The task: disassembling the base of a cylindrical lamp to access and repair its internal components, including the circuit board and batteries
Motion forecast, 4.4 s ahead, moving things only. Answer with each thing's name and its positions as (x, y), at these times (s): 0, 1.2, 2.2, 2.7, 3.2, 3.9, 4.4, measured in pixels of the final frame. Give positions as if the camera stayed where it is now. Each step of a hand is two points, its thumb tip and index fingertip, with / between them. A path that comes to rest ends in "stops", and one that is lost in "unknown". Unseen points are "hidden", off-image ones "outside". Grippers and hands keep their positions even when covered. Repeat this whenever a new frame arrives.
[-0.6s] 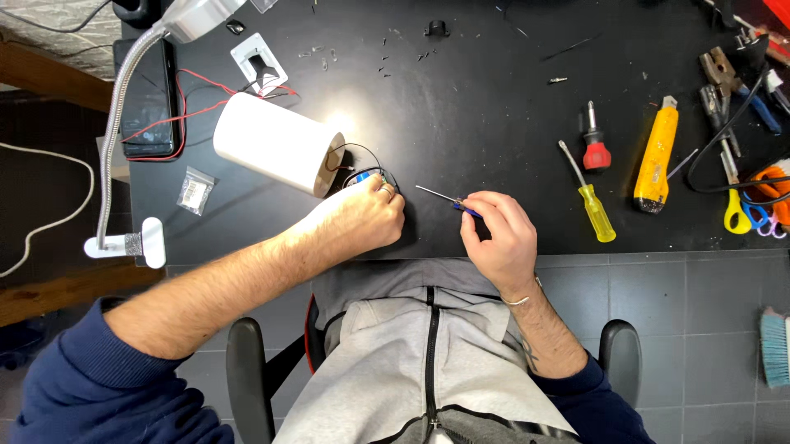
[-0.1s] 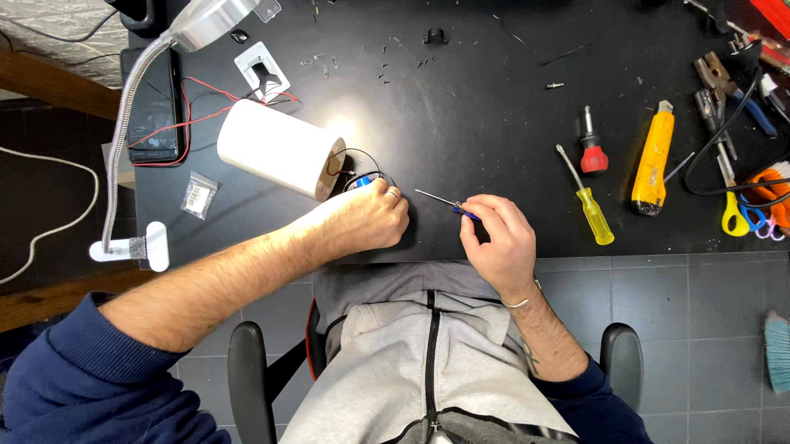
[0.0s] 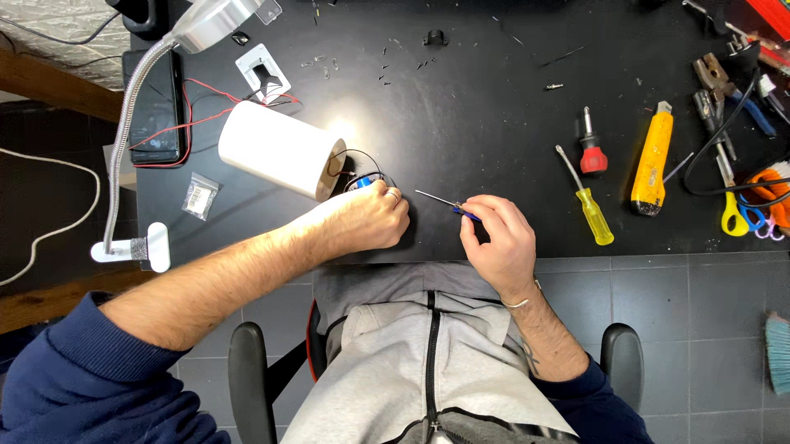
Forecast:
small blue-handled screwdriver: (457, 207) (449, 217) (423, 216) (421, 219) (414, 226) (426, 229) (412, 235)
black lamp base with circuit board and blue batteries: (369, 189) (377, 207) (374, 200) (375, 199) (372, 202) (375, 200) (376, 196)
left hand: (389, 218)/(392, 213) (369, 232)/(385, 193) (389, 217)/(376, 182) (389, 219)/(377, 183) (386, 219)/(373, 185) (397, 217)/(373, 183) (386, 217)/(378, 190)
right hand: (467, 214)/(463, 205) (456, 223)/(451, 209) (435, 224)/(416, 212) (428, 225)/(413, 216) (414, 232)/(403, 221) (427, 242)/(417, 225) (417, 245)/(402, 232)

